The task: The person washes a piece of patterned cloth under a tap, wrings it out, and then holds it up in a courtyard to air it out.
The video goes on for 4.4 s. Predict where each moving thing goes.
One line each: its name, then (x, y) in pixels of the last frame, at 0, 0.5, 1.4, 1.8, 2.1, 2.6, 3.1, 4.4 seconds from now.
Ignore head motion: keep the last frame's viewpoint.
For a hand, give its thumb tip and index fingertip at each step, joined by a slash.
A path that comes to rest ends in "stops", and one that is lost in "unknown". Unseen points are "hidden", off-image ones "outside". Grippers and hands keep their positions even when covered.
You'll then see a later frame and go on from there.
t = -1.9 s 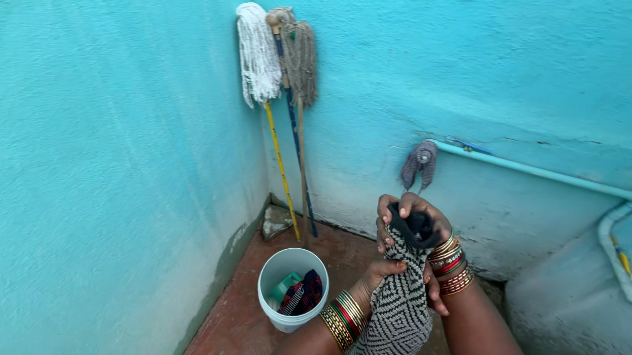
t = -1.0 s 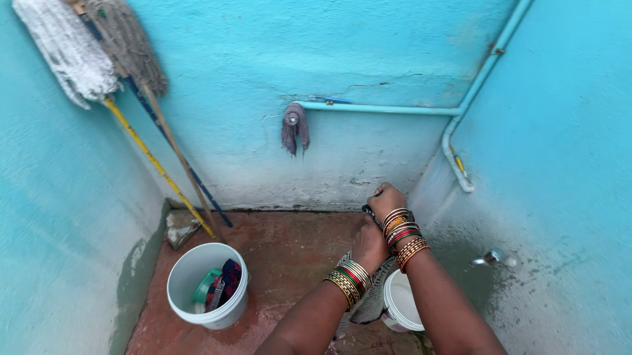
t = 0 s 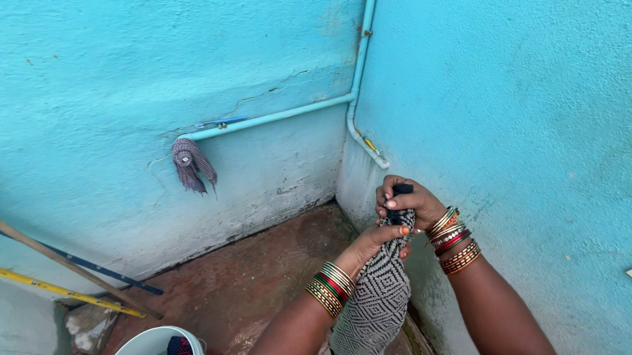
black-and-white patterned cloth: (377, 291) (362, 287) (362, 242) (373, 253) (383, 254) (358, 199) (379, 235) (402, 258)
left hand: (401, 226)/(414, 231) (406, 236)/(398, 231) (398, 206)/(398, 206) (381, 207)/(411, 223) (396, 230)/(411, 222) (397, 213)/(416, 198) (404, 183)/(422, 162) (420, 198)/(432, 230)
right hand: (392, 199)/(392, 196) (370, 197)/(381, 208) (423, 209)/(384, 189) (410, 172)/(401, 162) (443, 185)/(438, 176) (412, 269)/(418, 252) (409, 205)/(395, 206) (488, 171)/(478, 166)

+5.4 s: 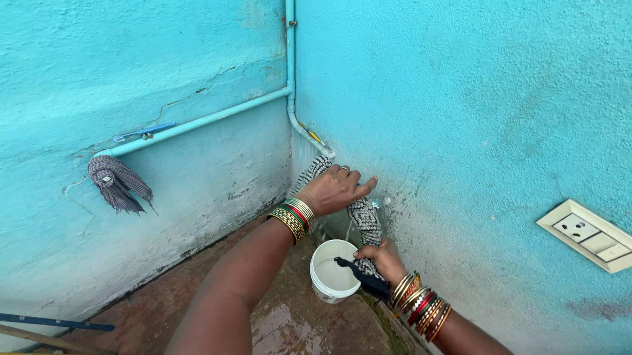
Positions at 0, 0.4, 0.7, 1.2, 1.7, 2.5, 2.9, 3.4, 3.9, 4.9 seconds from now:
black-and-white patterned cloth: (357, 207) (364, 204) (356, 209) (328, 235) (351, 258) (379, 268) (366, 253) (358, 237) (371, 270) (374, 269)
left hand: (350, 191)/(373, 177) (347, 196)/(366, 161) (358, 178)/(357, 149) (370, 207)/(355, 187) (370, 245)/(373, 226) (352, 276)/(380, 251) (353, 222)/(351, 212) (372, 239)/(375, 237) (383, 258)/(386, 257) (368, 242)/(392, 244)
right hand: (358, 253)/(359, 245) (360, 245)/(352, 253) (371, 228)/(355, 216) (395, 212)/(355, 206) (358, 208)/(352, 211) (365, 214)/(362, 219) (368, 206)/(361, 210) (389, 206)/(388, 203) (394, 209)/(369, 188) (411, 191)/(375, 197)

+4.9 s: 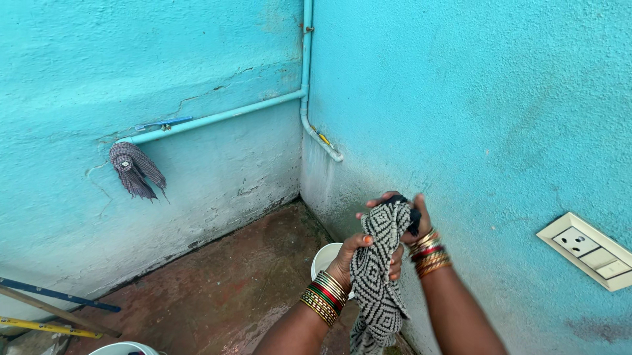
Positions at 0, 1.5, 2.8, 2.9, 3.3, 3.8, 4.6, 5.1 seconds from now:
black-and-white patterned cloth: (377, 268) (375, 286) (348, 272) (338, 278) (308, 286) (294, 279) (285, 325) outside
left hand: (374, 242)/(397, 246) (400, 275)/(367, 248) (368, 267)/(347, 233) (361, 270)/(339, 234) (304, 255)/(308, 237) (243, 225)/(248, 219) (311, 238)/(313, 235) (379, 301)/(386, 296)
right hand: (419, 197)/(384, 200) (370, 228)/(377, 235) (368, 253)/(369, 235) (360, 254)/(361, 245) (341, 254)/(338, 254) (390, 243)/(389, 245) (289, 296)/(314, 241) (361, 344)/(374, 301)

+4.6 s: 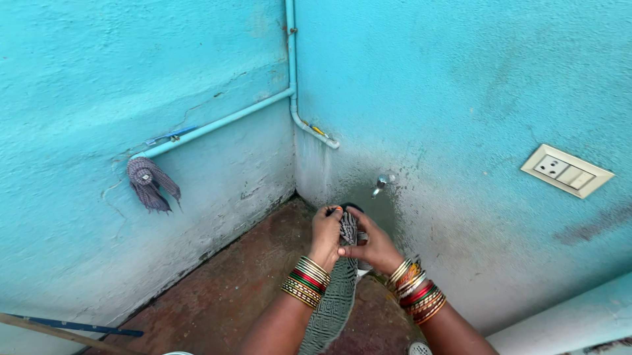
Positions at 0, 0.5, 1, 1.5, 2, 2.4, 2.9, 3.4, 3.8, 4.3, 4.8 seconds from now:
black-and-white patterned cloth: (337, 284) (396, 322) outside outside outside outside outside outside outside outside outside
left hand: (341, 209)/(342, 207) (420, 238)/(421, 236) (518, 330)/(532, 288) outside outside outside outside outside outside outside outside
right hand: (340, 255)/(348, 208) (405, 283)/(409, 247) (530, 326)/(522, 312) outside outside outside outside outside outside unknown

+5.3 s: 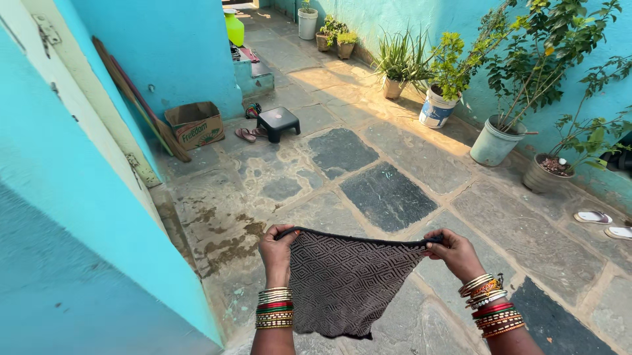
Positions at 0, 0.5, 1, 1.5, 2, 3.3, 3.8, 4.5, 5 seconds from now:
black-and-white patterned cloth: (344, 279) (382, 199) (380, 165) (363, 134) (370, 91) (373, 34) (372, 22) (358, 4) outside
left hand: (297, 231)/(293, 226) (333, 174)/(330, 170) (341, 140)/(337, 136) (328, 106)/(325, 103) (344, 76)/(342, 73) (351, 17)/(349, 15) (350, 7)/(347, 3) outside outside
right hand: (430, 243)/(427, 238) (449, 173)/(446, 170) (441, 137)/(438, 134) (412, 113)/(410, 110) (410, 85)/(410, 76) (406, 20)/(405, 21) (399, 2)/(399, 3) outside outside

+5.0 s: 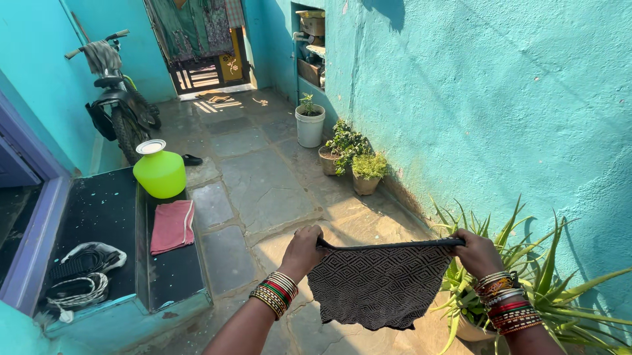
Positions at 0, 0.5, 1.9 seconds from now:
black-and-white patterned cloth: (377, 283) (390, 237) (389, 159)
left hand: (326, 252)/(319, 239) (345, 198)/(342, 191) (360, 122)/(365, 122)
right hand: (453, 243)/(451, 242) (459, 203)/(453, 207) (459, 139)/(456, 145)

